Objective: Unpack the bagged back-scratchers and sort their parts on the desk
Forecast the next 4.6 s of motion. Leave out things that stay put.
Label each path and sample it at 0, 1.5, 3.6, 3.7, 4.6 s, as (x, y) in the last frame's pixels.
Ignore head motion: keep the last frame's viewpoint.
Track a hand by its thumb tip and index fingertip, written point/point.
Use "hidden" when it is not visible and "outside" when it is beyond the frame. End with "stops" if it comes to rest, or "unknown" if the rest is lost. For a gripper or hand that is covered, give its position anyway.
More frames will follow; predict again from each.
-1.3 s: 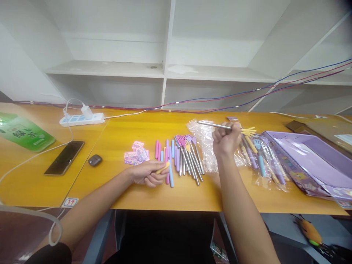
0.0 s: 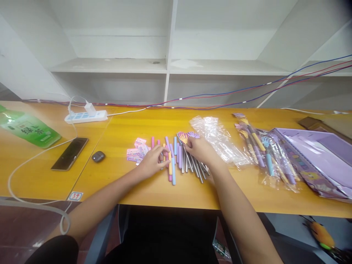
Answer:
metal rod with yellow claw: hidden hidden hidden (254, 126) (152, 149)
clear plastic bag: hidden hidden hidden (255, 135) (152, 150)
left hand: (168, 160)/(169, 153) (170, 173)/(168, 151) (159, 155)/(159, 148) (159, 155)/(159, 147) (155, 139)/(157, 144)

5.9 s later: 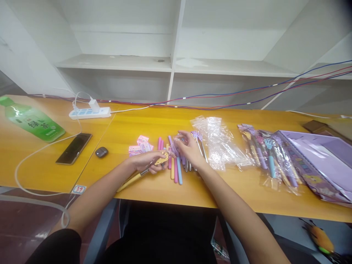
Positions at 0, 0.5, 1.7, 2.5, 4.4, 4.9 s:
metal rod with yellow claw: (153, 164) (148, 166) (147, 169) (148, 171) (151, 170) (151, 178)
yellow handle grip: (129, 183) (127, 184) (127, 186) (128, 187) (127, 187) (127, 191)
clear plastic bag: (152, 164) (149, 165) (148, 168) (150, 169) (150, 170) (150, 178)
left hand: (168, 158)/(170, 162) (167, 148)/(170, 146) (168, 150)/(170, 153) (170, 152)/(173, 153) (173, 156)/(175, 160) (177, 167)/(180, 172)
right hand: (174, 138)/(177, 132) (170, 144)/(174, 140) (172, 147)/(173, 146) (173, 148)/(175, 149) unknown

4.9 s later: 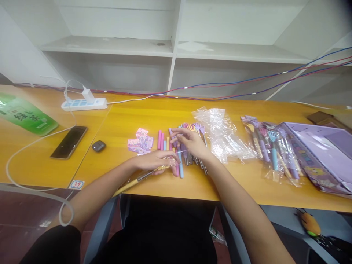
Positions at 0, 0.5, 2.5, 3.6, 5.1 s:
metal rod with yellow claw: (151, 173) (141, 143) (201, 127) (191, 116) (200, 133)
yellow handle grip: (126, 187) (148, 176) (175, 143) (173, 136) (179, 150)
clear plastic bag: (150, 174) (141, 145) (313, 106) (222, 130) hidden
left hand: (178, 162)/(181, 166) (141, 119)/(144, 123) (170, 149)/(169, 154) (169, 145)/(169, 148) (180, 149)/(171, 160)
right hand: (175, 135)/(170, 132) (162, 154)/(158, 153) (287, 94)/(282, 104) (199, 127)/(194, 117) (180, 137)/(191, 150)

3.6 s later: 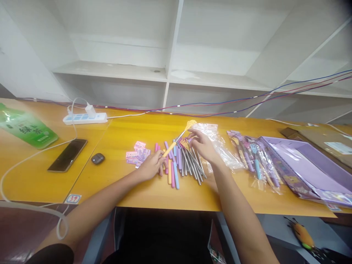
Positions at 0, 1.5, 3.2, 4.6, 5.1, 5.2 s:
metal rod with yellow claw: (185, 131) (192, 146) (271, 156) (200, 153) stops
yellow handle grip: (169, 149) (176, 161) (170, 172) (164, 159) stops
left hand: (166, 157)/(166, 159) (177, 160)/(169, 170) (172, 173)/(165, 189) (166, 154)/(164, 150) stops
right hand: (192, 141)/(188, 132) (176, 149)/(186, 161) (262, 149)/(255, 162) (210, 136)/(208, 140) unknown

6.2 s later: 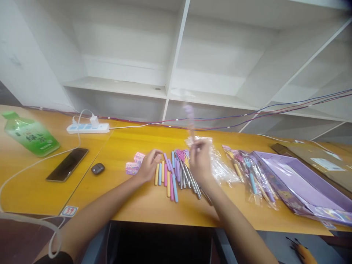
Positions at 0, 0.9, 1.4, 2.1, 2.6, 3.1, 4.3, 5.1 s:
purple back-scratcher: (192, 138) (151, 177) (145, 183) (144, 185) (145, 185) (145, 184) hidden (146, 181)
clear plastic bag: (191, 133) (155, 173) (149, 178) (149, 179) (149, 181) (149, 180) hidden (152, 169)
pink paper label: (187, 95) (176, 149) (169, 152) (170, 153) (172, 157) (173, 155) (186, 144) hidden
left hand: (160, 154)/(163, 154) (170, 164)/(173, 160) (171, 161)/(170, 160) (171, 165)/(173, 159) (171, 168)/(174, 166) (171, 166)/(173, 160) unknown
right hand: (194, 145)/(194, 144) (175, 150)/(177, 143) (171, 155)/(172, 155) (172, 157)/(171, 156) (175, 159)/(174, 159) (181, 152)/(181, 151) (187, 144)/(185, 147) (174, 151)/(170, 160)

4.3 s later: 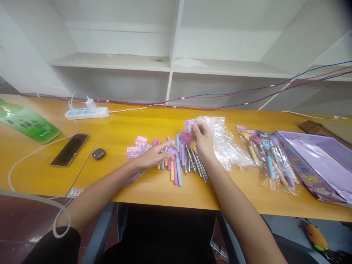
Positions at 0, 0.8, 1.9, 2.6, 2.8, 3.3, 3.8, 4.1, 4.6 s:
purple back-scratcher: hidden (144, 166) (193, 130) (196, 133) (197, 134) (194, 137) (194, 138) (195, 132) (198, 132)
clear plastic bag: hidden (151, 154) (207, 120) (216, 115) (217, 117) (211, 122) (222, 121) (225, 120) (222, 122)
right hand: (191, 125)/(190, 129) (176, 133)/(172, 144) (210, 119)/(201, 130) (215, 122)/(201, 120) (216, 123)/(203, 122) (226, 118)/(215, 125) (237, 116)/(224, 120) (243, 113)/(232, 125) (249, 111)/(245, 122)

